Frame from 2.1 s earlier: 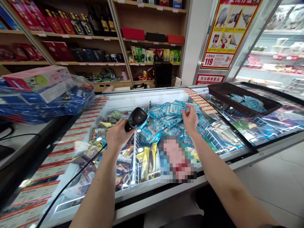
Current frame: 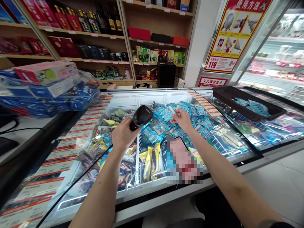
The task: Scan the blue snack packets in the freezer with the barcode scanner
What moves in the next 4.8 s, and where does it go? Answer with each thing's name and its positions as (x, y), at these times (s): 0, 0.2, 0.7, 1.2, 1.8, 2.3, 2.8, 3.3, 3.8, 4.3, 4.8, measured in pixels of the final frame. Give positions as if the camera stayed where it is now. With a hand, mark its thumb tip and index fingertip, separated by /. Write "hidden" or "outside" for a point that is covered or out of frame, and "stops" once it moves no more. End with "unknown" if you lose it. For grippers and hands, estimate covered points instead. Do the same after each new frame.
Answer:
black barcode scanner: (141, 118) (149, 120) (155, 121) (154, 120) (147, 118) (133, 116) (127, 116) (125, 116) (124, 116) (145, 121) (159, 118)
blue snack packet: (167, 113) (169, 113) (169, 114) (172, 112) (190, 105) (186, 105) hidden hidden hidden hidden hidden
blue snack packet: hidden hidden hidden hidden hidden hidden (140, 121) (139, 121) (151, 114) (175, 111) (180, 109)
left hand: (140, 126)/(136, 124) (147, 129)/(143, 126) (152, 130)/(149, 127) (152, 129)/(148, 126) (146, 127)/(141, 125) (134, 125)/(129, 123) (128, 124)/(123, 123) (126, 124)/(121, 123) (125, 124)/(120, 123) (142, 129)/(139, 124) (156, 126)/(153, 120)
right hand: (172, 115)/(173, 112) (175, 115)/(176, 113) (174, 115)/(176, 114) (177, 113)/(178, 111) (194, 107)/(199, 104) (192, 106)/(191, 105) (149, 118)/(148, 119) (139, 127)/(145, 119) (156, 115)/(157, 111) (181, 112)/(182, 109) (188, 109)/(186, 106)

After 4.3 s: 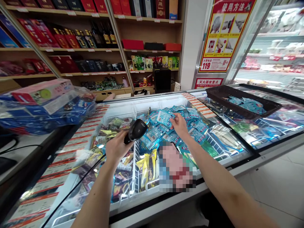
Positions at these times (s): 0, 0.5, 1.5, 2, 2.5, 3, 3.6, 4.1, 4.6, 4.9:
black barcode scanner: (136, 130) (149, 126) (154, 126) (156, 131) (156, 130) (148, 126) (143, 126) stops
blue snack packet: (164, 118) (169, 115) (169, 117) (175, 112) (174, 115) (171, 116) (170, 116) (169, 116) (169, 116) hidden
left hand: (133, 139)/(130, 134) (147, 134)/(144, 128) (152, 134)/(150, 127) (152, 137)/(151, 131) (151, 138)/(151, 132) (146, 134)/(143, 128) (143, 134)/(139, 129) (144, 134)/(140, 125) (144, 131)/(138, 117) (147, 132)/(136, 114)
right hand: (171, 118)/(172, 115) (177, 115)/(176, 111) (177, 116)/(176, 112) (183, 112)/(181, 109) (182, 113)/(181, 110) (179, 114)/(180, 111) (171, 120)/(175, 112) (172, 120)/(175, 113) (171, 121)/(173, 108) (168, 126)/(168, 107)

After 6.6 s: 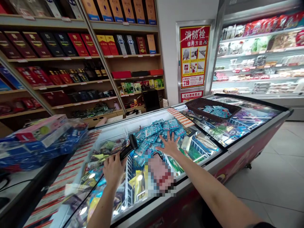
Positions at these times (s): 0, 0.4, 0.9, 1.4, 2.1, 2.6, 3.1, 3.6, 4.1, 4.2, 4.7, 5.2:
black barcode scanner: (130, 146) (123, 142) (169, 126) (199, 95) (156, 130) (153, 138) (154, 132) (155, 130) (153, 135) (152, 135) (151, 136) (151, 138)
blue snack packet: hidden hidden hidden hidden (139, 148) (135, 142) (131, 140) (127, 138) (128, 139) (127, 139) (130, 138) (131, 139)
left hand: (126, 157)/(120, 152) (124, 156)/(116, 153) (160, 177)/(153, 157) (129, 174)/(126, 164) (142, 150)/(136, 146) (134, 145)/(131, 141) (132, 143)/(129, 143) (129, 142)/(124, 142) (129, 142)/(126, 142) (130, 142)/(126, 142) (132, 141)/(129, 142) (132, 141)/(129, 142)
right hand: (156, 147)/(161, 135) (159, 144)/(159, 137) (167, 130)/(166, 129) (199, 105)/(203, 100) (159, 136)/(158, 130) (156, 143)/(155, 138) (156, 137)/(156, 132) (156, 136)/(157, 132) (156, 140)/(155, 135) (155, 141)/(154, 136) stops

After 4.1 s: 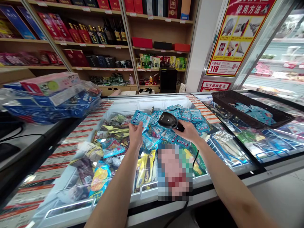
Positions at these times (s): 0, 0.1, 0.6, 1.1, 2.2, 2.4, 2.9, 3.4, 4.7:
black barcode scanner: (171, 122) (170, 122) (168, 123) (167, 124) (176, 118) (175, 118) (175, 119) (173, 119) (172, 121)
blue snack packet: (141, 119) (141, 119) (144, 119) (145, 119) (126, 123) (123, 123) (125, 129) stops
right hand: (175, 130)/(174, 123) (174, 130)/(173, 124) (173, 131)/(172, 124) (173, 132)/(171, 126) (179, 125)/(180, 120) (179, 126)/(180, 121) (179, 127)/(179, 122) (177, 128)/(178, 123) (176, 129)/(177, 124)

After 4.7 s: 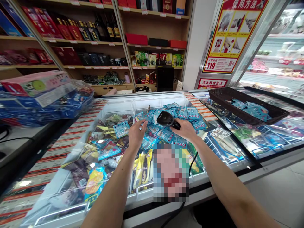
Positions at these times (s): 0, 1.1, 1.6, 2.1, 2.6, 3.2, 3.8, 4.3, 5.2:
black barcode scanner: (168, 120) (165, 120) (165, 120) (179, 110) (168, 111) (171, 123) (170, 126) stops
blue snack packet: (142, 123) (141, 115) (141, 115) (126, 117) (123, 119) (134, 123) (133, 126) stops
blue snack packet: hidden hidden hidden hidden hidden hidden (154, 118) (151, 118) (144, 118)
left hand: (146, 123)/(146, 120) (142, 123)/(136, 118) (142, 122)/(138, 118) (128, 123)/(123, 118) (125, 124)/(120, 120) (135, 122)/(132, 116) (158, 120)/(157, 113) unknown
right hand: (172, 128)/(173, 123) (169, 129)/(170, 128) (169, 129)/(170, 127) (179, 117)/(180, 117) (170, 120)/(172, 119) (177, 130)/(174, 120) (177, 133)/(173, 123) (176, 134)/(172, 125) (175, 134)/(172, 126)

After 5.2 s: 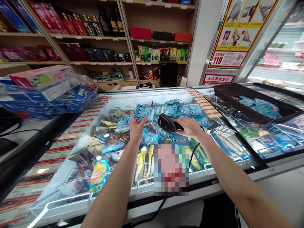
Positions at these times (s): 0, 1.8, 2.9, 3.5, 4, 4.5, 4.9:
black barcode scanner: (169, 124) (173, 120) (176, 118) (176, 117) (175, 118) (172, 122) (171, 122)
blue snack packet: (144, 113) hidden (125, 121) stops
blue snack packet: hidden hidden hidden (155, 122) (147, 118) (151, 117) (150, 116)
right hand: (176, 130)/(173, 122) (179, 128)/(177, 119) (182, 125)/(180, 116) (182, 125)/(180, 115) (181, 126)/(179, 117) (179, 128)/(176, 120) (178, 130)/(175, 121)

